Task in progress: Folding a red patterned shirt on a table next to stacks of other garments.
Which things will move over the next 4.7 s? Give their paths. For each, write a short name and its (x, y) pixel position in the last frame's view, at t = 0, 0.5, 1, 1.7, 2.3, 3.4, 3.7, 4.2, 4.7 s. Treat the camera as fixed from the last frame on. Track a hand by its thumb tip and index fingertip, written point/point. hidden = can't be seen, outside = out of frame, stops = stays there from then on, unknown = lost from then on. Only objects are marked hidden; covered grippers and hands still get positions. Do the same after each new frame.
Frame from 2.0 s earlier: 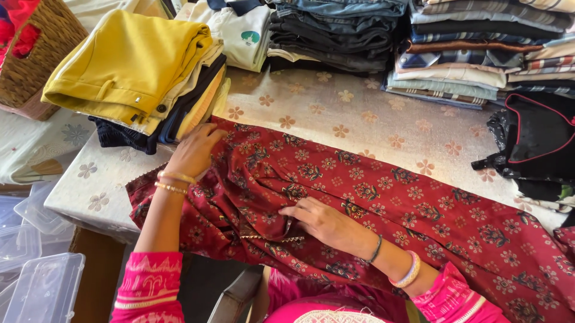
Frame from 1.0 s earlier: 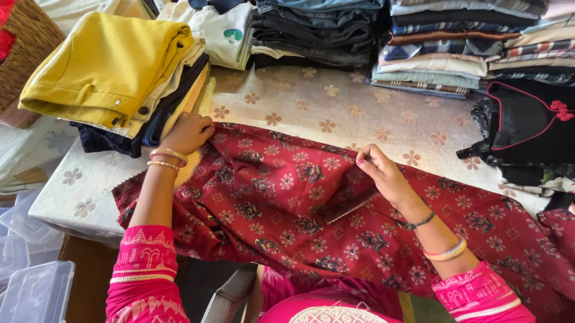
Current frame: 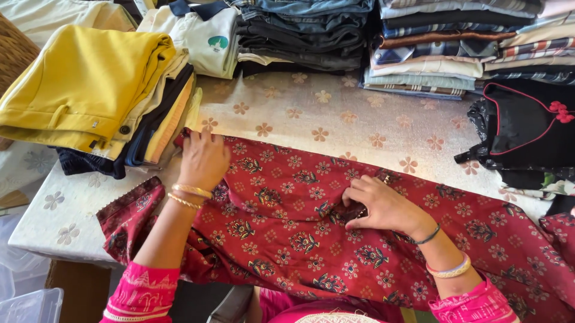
red floral patterned shirt: (364, 238) (364, 237) (364, 235) (336, 237) (369, 202) (373, 209) (373, 211) (355, 231) (370, 230)
left hand: (223, 146)/(214, 142) (238, 159)/(218, 132) (227, 148)/(212, 131) (185, 139)/(184, 135) (180, 139)/(178, 132) (176, 130)/(174, 128) (184, 133)/(176, 128) (191, 136)/(180, 137) (233, 167)/(236, 136)
right hand: (347, 223)/(352, 203) (365, 215)/(376, 211) (354, 191)/(366, 192) (233, 182)/(224, 162) (213, 148)/(206, 136) (207, 147)/(191, 134) (204, 139)/(194, 129) (303, 187)/(292, 174) (455, 245)/(468, 219)

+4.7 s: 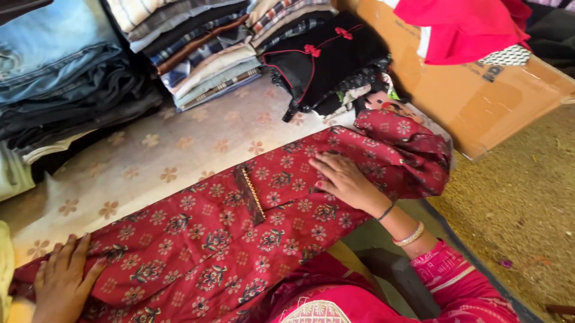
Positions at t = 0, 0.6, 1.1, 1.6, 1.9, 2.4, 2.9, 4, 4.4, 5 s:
red floral patterned shirt: (261, 220) (261, 219) (261, 217) (254, 231) (253, 240) (255, 235) (230, 231) (236, 225) stops
left hand: (103, 265)/(85, 235) (101, 255)/(91, 229) (109, 255)/(87, 231) (79, 288)/(61, 263) outside outside outside (52, 240)/(28, 216) outside outside
right hand: (316, 185)/(310, 160) (392, 131)/(408, 112) (424, 79)/(424, 76) (369, 130)/(366, 125) (339, 246)/(321, 223) (345, 242)/(330, 232) (297, 197)/(290, 184) (311, 226)/(303, 213) (311, 228)/(302, 212) (312, 218)/(305, 210)

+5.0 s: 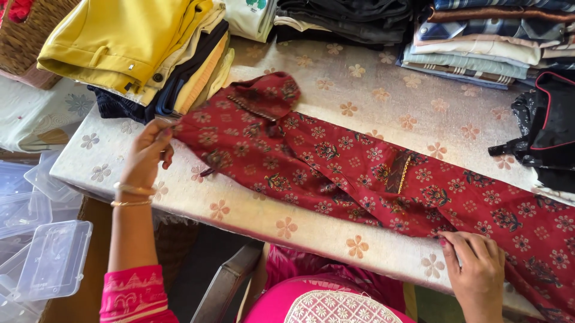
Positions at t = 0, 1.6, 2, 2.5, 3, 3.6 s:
red floral patterned shirt: (388, 190) (380, 190) (384, 193) (397, 193) (408, 194) (402, 193)
right hand: (445, 245)/(445, 233) outside outside outside (538, 276)/(552, 252) (535, 198)/(554, 190)

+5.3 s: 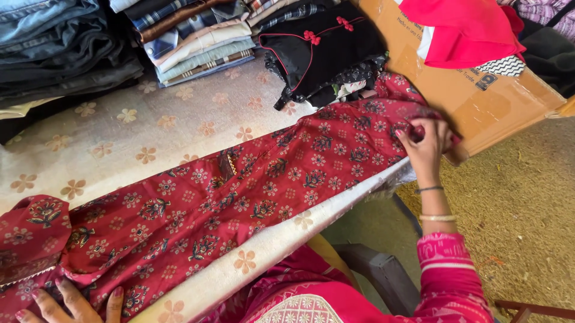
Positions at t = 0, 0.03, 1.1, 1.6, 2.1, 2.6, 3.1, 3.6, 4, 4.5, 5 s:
red floral patterned shirt: (238, 190) (238, 191) (239, 190) (242, 200) (232, 202) (219, 211) (229, 208) (219, 213) (229, 207) (229, 208) (224, 201)
right hand: (393, 135)/(411, 124) (394, 138)/(414, 129) (417, 149)/(423, 156) (431, 164)/(431, 167) (361, 151)/(358, 147) (260, 175)/(247, 158) (303, 156)/(303, 148) (323, 156)/(329, 138) (354, 170)/(364, 154) (372, 168)/(374, 157) (320, 178)/(315, 163)

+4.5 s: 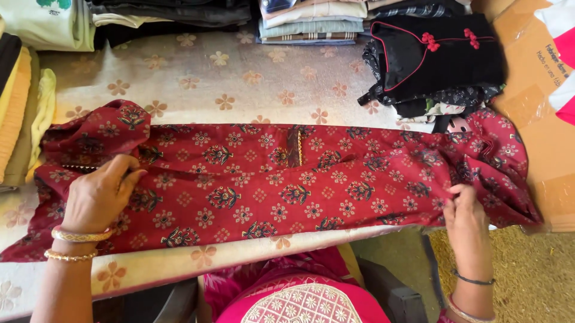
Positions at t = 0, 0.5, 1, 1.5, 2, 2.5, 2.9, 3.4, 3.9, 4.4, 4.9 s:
red floral patterned shirt: (295, 179) (293, 171) (271, 189) (240, 189) (250, 189) (253, 182) (246, 183) (249, 178) (262, 178) (272, 187) (278, 185)
left hand: (144, 174)/(135, 168) (168, 214)/(146, 186) (175, 221)/(150, 186) (159, 215)/(117, 192) (152, 213)/(113, 201) (94, 226)/(84, 224) (14, 244)/(14, 227) (17, 237)/(20, 224) (23, 241)/(28, 237) (186, 206)/(171, 172) (154, 184)/(131, 152)
right hand: (447, 200)/(456, 190) (388, 187)/(389, 170) (162, 166)/(152, 151) (123, 74)/(106, 76) (257, 87)/(256, 104) (270, 177)/(280, 172) (266, 198)/(270, 186) (271, 206)/(275, 190) (292, 202)/(296, 195) (228, 173)/(217, 153) (234, 162)/(219, 135)

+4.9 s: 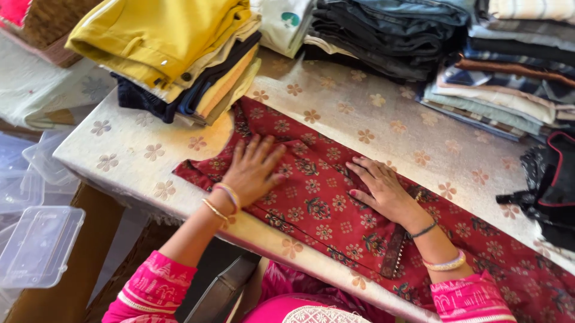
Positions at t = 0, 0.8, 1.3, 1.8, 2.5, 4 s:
red floral patterned shirt: (382, 233) (386, 243) (405, 248) (410, 250) (376, 233) (427, 245)
left hand: (283, 176)/(281, 145) (383, 164)/(385, 153) (398, 209)/(387, 185) (387, 228)/(390, 207) (272, 157)/(280, 137) (448, 278)/(496, 287)
right hand: (352, 193)/(350, 164) (355, 203)/(360, 172) (431, 239)/(440, 208) (413, 303)/(415, 290) (422, 288)/(433, 280) outside

